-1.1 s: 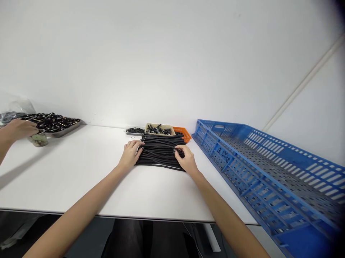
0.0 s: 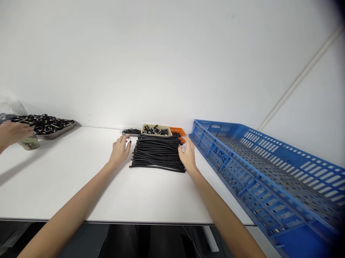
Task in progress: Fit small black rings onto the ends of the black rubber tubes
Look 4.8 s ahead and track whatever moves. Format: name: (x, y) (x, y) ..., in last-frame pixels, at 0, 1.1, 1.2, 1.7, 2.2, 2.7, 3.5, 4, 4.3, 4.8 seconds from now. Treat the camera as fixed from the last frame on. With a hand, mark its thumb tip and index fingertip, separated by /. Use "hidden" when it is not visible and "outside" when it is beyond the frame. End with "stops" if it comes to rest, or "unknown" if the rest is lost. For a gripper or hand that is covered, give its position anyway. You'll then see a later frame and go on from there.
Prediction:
left hand: (130, 142)/(132, 135) (137, 150)/(137, 150) (137, 150)/(137, 149) (134, 146)/(135, 146) (133, 140)/(135, 138) (135, 144)/(139, 141) (133, 142)/(136, 142) (136, 142)/(139, 136) (131, 144)/(135, 140) (138, 153)/(137, 153)
right hand: (181, 146)/(181, 136) (164, 159)/(163, 158) (164, 159)/(163, 158) (168, 153)/(168, 151) (179, 142)/(178, 141) (176, 147)/(173, 145) (168, 155)/(168, 155) (180, 142)/(177, 138) (182, 146)/(178, 142) (171, 154)/(168, 153)

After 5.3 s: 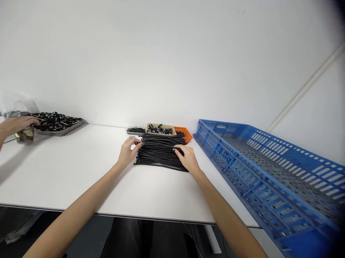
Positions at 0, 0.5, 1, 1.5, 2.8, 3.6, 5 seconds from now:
left hand: (141, 143)/(141, 144) (138, 136)/(139, 134) (140, 137)/(141, 136) (139, 139)/(143, 136) (151, 159)/(149, 156) (151, 164)/(151, 162) (149, 146)/(149, 142)
right hand: (175, 149)/(173, 148) (187, 141)/(187, 142) (184, 142)/(182, 141) (186, 142)/(186, 141) (169, 157)/(169, 159) (165, 165)/(166, 163) (170, 149)/(168, 147)

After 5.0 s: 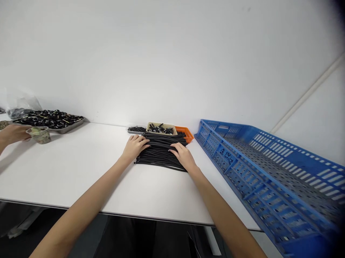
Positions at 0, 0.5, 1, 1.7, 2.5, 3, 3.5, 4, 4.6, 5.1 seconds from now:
left hand: (150, 145)/(149, 142) (151, 147)/(152, 144) (144, 146)/(142, 140) (142, 145)/(138, 142) (144, 146)/(139, 145) (144, 147)/(139, 146) (144, 146)/(140, 143) (148, 153)/(148, 153) (148, 148)/(148, 149) (144, 145)/(144, 145)
right hand: (171, 149)/(169, 147) (171, 149)/(167, 144) (179, 151)/(174, 148) (188, 150)/(187, 151) (186, 150)/(186, 151) (186, 150)/(186, 151) (189, 149)/(189, 150) (177, 152)/(177, 154) (173, 154)/(172, 155) (179, 151)/(178, 153)

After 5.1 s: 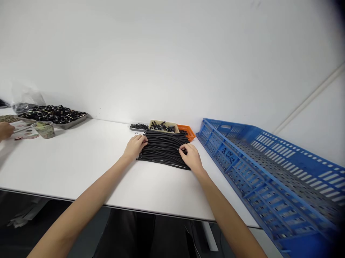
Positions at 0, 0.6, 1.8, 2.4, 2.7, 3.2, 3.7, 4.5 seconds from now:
left hand: (146, 142)/(146, 142) (155, 155)/(153, 149) (157, 167)/(156, 164) (154, 160)/(153, 156) (153, 153)/(153, 150) (147, 140)/(150, 138) (147, 140)/(151, 138) (149, 145)/(149, 142)
right hand: (181, 149)/(180, 151) (177, 151)/(177, 154) (173, 156)/(172, 159) (169, 160)/(169, 159) (171, 155)/(170, 155) (177, 147)/(177, 147) (183, 144)/(184, 144) (185, 146)/(184, 148)

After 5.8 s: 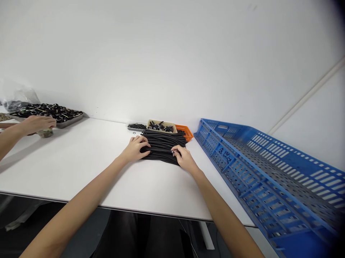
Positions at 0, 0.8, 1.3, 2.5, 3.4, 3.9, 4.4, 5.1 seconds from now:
left hand: (150, 151)/(150, 148) (142, 139)/(145, 139) (140, 138)/(143, 137) (148, 146)/(148, 147) (149, 146)/(148, 148) (152, 161)/(153, 155) (150, 159)/(152, 157) (150, 158)/(152, 156)
right hand: (175, 152)/(171, 152) (180, 146)/(179, 145) (181, 146)/(179, 147) (173, 154)/(171, 153) (172, 157)/(170, 158) (171, 156)/(170, 158) (168, 158)/(166, 161) (167, 161)/(163, 160)

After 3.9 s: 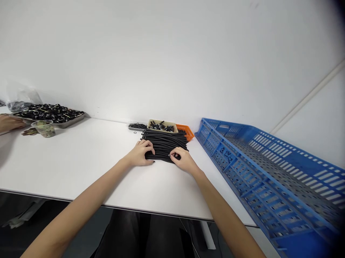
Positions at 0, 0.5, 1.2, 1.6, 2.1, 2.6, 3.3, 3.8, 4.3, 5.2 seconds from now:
left hand: (153, 161)/(154, 155) (151, 158)/(153, 156) (151, 158)/(153, 156) (151, 158)/(153, 156) (151, 158)/(153, 155) (150, 157)/(153, 155) (151, 147)/(151, 150) (144, 141)/(142, 144) (143, 138)/(144, 138) (147, 142)/(146, 140)
right hand: (172, 155)/(171, 157) (169, 158)/(167, 160) (167, 161)/(164, 160) (168, 161)/(166, 161) (168, 161)/(167, 161) (166, 164)/(171, 163) (173, 151)/(177, 152) (181, 145)/(184, 145) (183, 144)/(181, 144) (182, 147)/(180, 147)

